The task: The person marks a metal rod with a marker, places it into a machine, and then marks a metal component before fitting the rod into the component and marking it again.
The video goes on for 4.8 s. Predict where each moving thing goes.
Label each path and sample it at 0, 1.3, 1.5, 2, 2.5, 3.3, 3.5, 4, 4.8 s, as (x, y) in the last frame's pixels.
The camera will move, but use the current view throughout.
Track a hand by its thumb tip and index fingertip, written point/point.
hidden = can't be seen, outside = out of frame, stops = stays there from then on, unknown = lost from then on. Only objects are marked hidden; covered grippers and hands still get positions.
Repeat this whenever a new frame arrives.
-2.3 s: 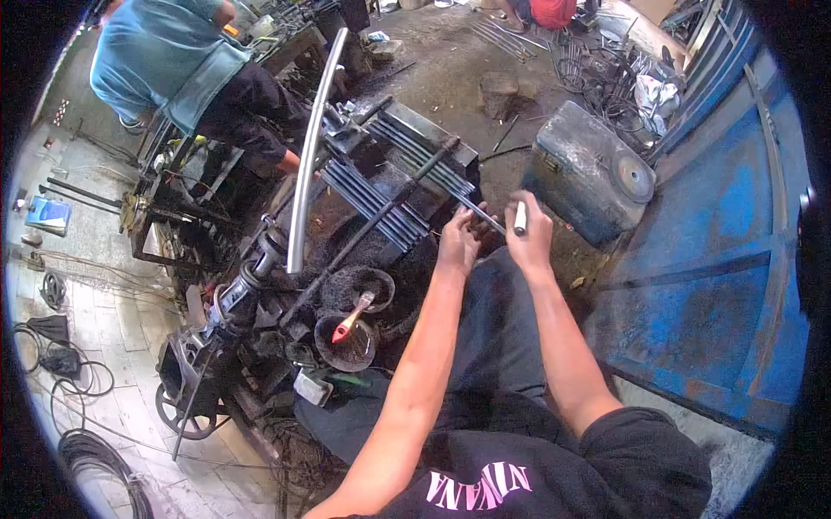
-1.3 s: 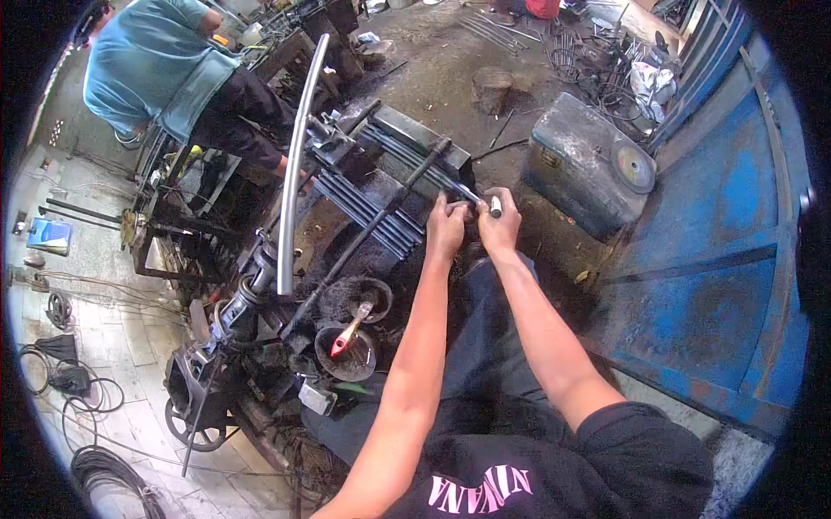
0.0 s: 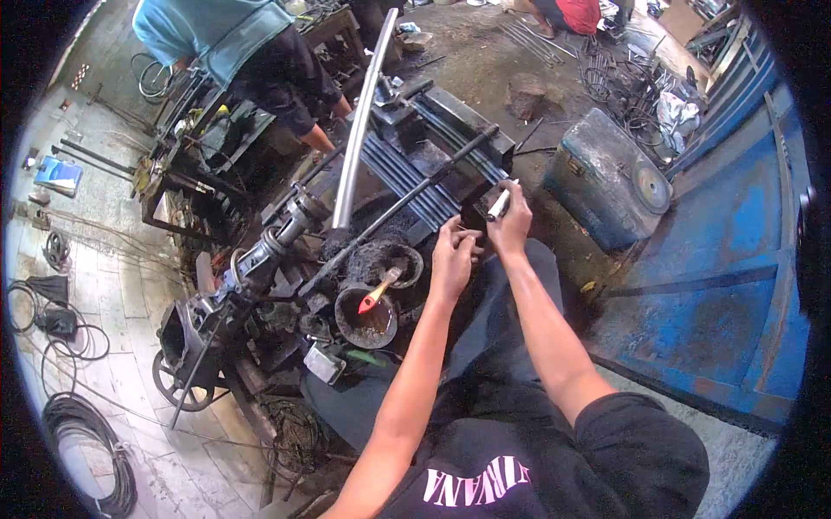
white marker pen: (499, 205) (520, 233) (531, 237) (573, 251) (354, 336) (355, 345) (344, 356) (358, 373) (345, 364)
dark metal rod: hidden (444, 215) (465, 220) (462, 302) (346, 403) (357, 409) (355, 410) (368, 407) (358, 408)
left hand: (468, 237)/(456, 218) (463, 242)/(452, 198) (469, 238)/(469, 206) (470, 283)/(476, 285) (335, 370)/(347, 375) (339, 377)/(348, 385) (304, 381)/(304, 383) (309, 339)/(304, 340) (303, 366)/(301, 364)
right hand: (492, 201)/(499, 185) (494, 233)/(506, 216) (504, 239)/(517, 220) (619, 248)/(553, 205) (376, 327)/(325, 303) (333, 344)/(330, 331) (327, 354)/(318, 343) (342, 371)/(332, 361) (331, 368)/(324, 357)

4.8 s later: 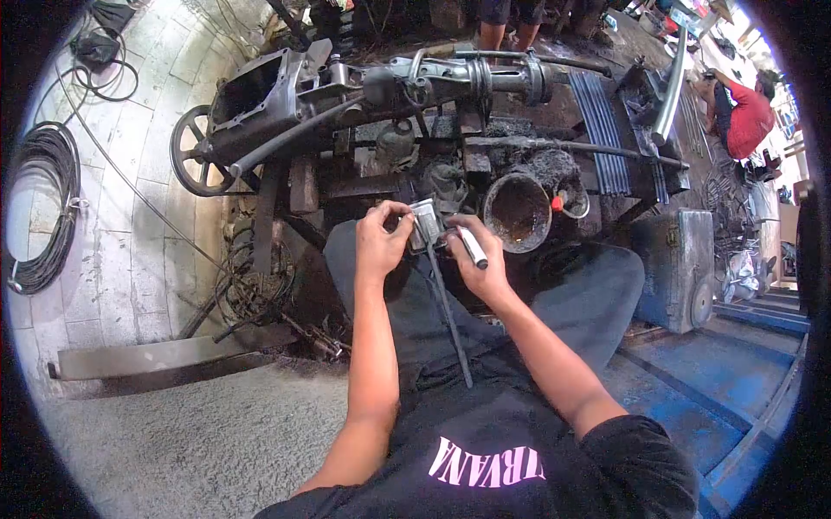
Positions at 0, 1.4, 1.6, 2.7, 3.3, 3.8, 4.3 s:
white marker pen: (471, 245) (453, 250) (453, 252) (454, 254) (473, 246) (468, 251) (465, 253)
right hand: (451, 240)/(451, 223) (437, 250)/(435, 222) (436, 250)/(436, 223) (437, 252)/(436, 225) (446, 248)/(441, 241) (439, 254)/(440, 246) (437, 250)/(438, 244)

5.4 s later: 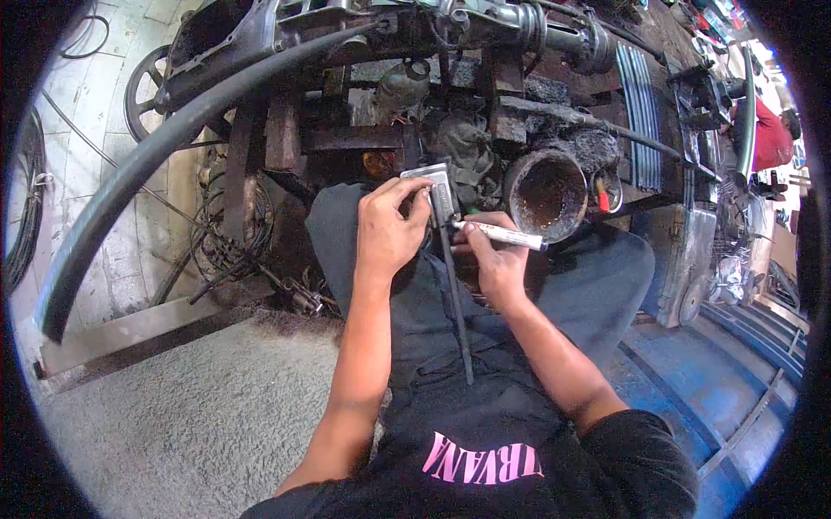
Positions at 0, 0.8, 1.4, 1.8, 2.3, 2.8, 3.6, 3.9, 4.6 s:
white marker pen: (500, 235) (513, 246) (494, 256) (487, 272) (491, 267) (497, 257) (496, 259) (494, 258) (503, 257)
left hand: (423, 193)/(427, 182) (415, 165)/(417, 157) (424, 176)/(415, 174) (436, 185)/(435, 183) (442, 189)/(433, 190) (441, 188)/(434, 189) (435, 188)/(435, 186) (435, 186)/(430, 175) (433, 188)/(427, 173)
right hand: (466, 228)/(465, 222) (483, 231)/(481, 216) (468, 243)/(472, 224) (459, 260)/(467, 232) (463, 250)/(459, 238) (469, 246)/(465, 235) (468, 248)/(464, 237) (466, 246)/(463, 234) (476, 243)/(472, 231)

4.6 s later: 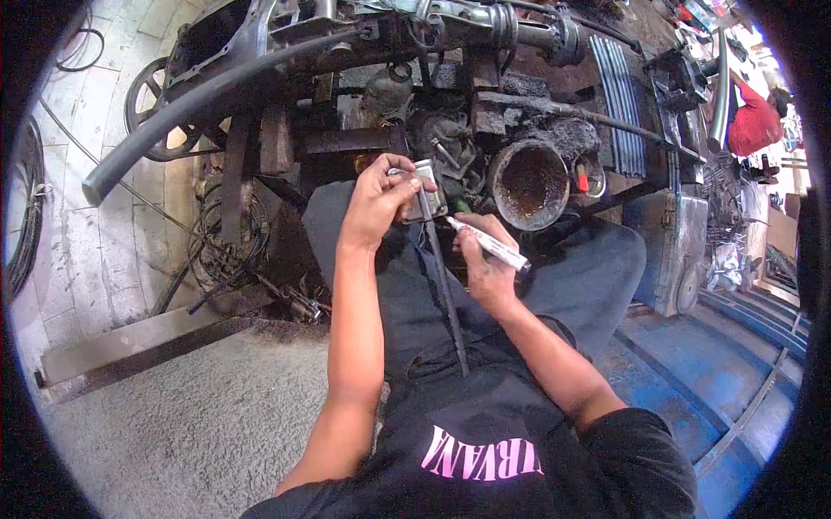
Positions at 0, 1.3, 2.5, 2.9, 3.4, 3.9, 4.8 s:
white marker pen: (490, 244) (472, 255) (481, 252) (483, 247) (488, 251) (486, 250) (499, 253)
right hand: (463, 232)/(459, 221) (441, 244)/(440, 228) (452, 241)/(445, 230) (454, 238)/(449, 226) (458, 240)/(454, 230) (458, 237)/(453, 228) (471, 239)/(468, 221)

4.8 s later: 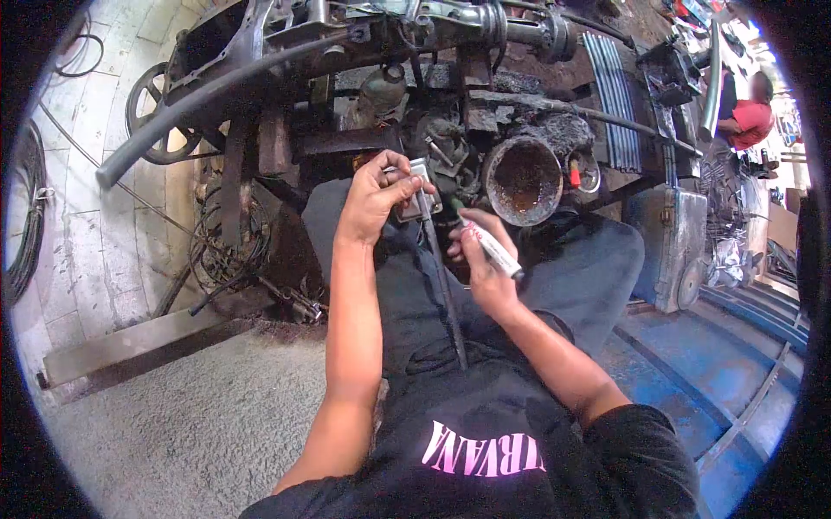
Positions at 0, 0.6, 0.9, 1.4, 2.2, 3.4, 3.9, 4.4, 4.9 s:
white marker pen: (492, 248) (486, 258) (529, 274) (536, 281) (427, 172) (433, 204) (433, 202) (439, 196) (457, 218)
dark metal rod: (441, 278) (451, 256) (486, 275) (439, 260) (429, 275) (428, 262) stops
left hand: (419, 177)/(409, 170) (386, 165)/(390, 165) (447, 241)/(481, 277) (443, 222)/(448, 243) (384, 183)/(378, 179) (396, 169)/(405, 156) (402, 170)/(408, 160) (412, 169)/(407, 158) (410, 169)/(406, 159)
right hand: (464, 235)/(461, 218) (449, 262)/(454, 224) (469, 268)/(482, 228) (511, 261)/(510, 238) (442, 160)/(438, 143) (420, 192)/(423, 163) (423, 191)/(423, 161) (425, 186)/(427, 158) (443, 199)/(440, 178)

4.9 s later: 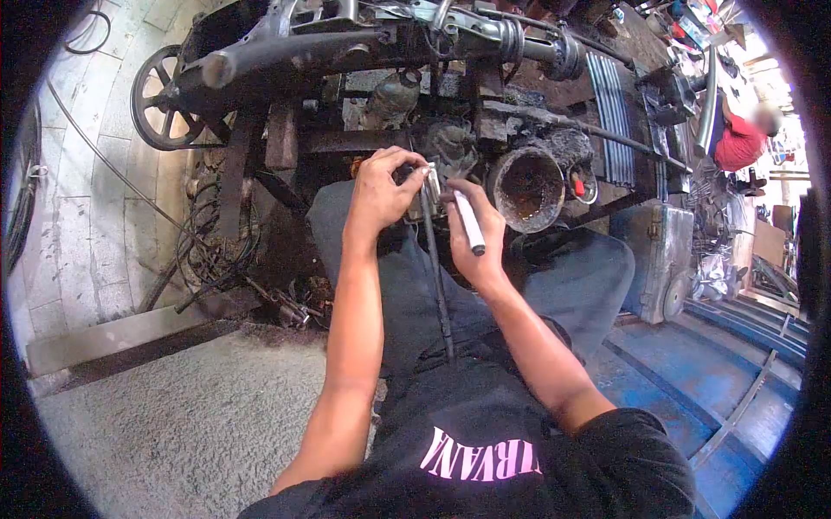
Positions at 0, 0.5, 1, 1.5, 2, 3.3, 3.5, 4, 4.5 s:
white marker pen: (469, 222) (458, 222) (454, 222) (479, 217) (482, 223) (503, 227) (507, 236) (494, 252) (486, 254)
left hand: (424, 172)/(420, 162) (421, 173)/(419, 163) (422, 173)/(420, 162) (407, 169)/(413, 158) (412, 171)/(423, 162) (434, 177)/(434, 163) stops
right hand: (455, 202)/(454, 182) (440, 206)/(444, 184) (437, 204)/(445, 179) (445, 205)/(453, 180) (448, 209)/(459, 182) (476, 204)/(470, 186) (482, 214)/(471, 196) (460, 234)/(459, 219) (449, 238)/(456, 221)

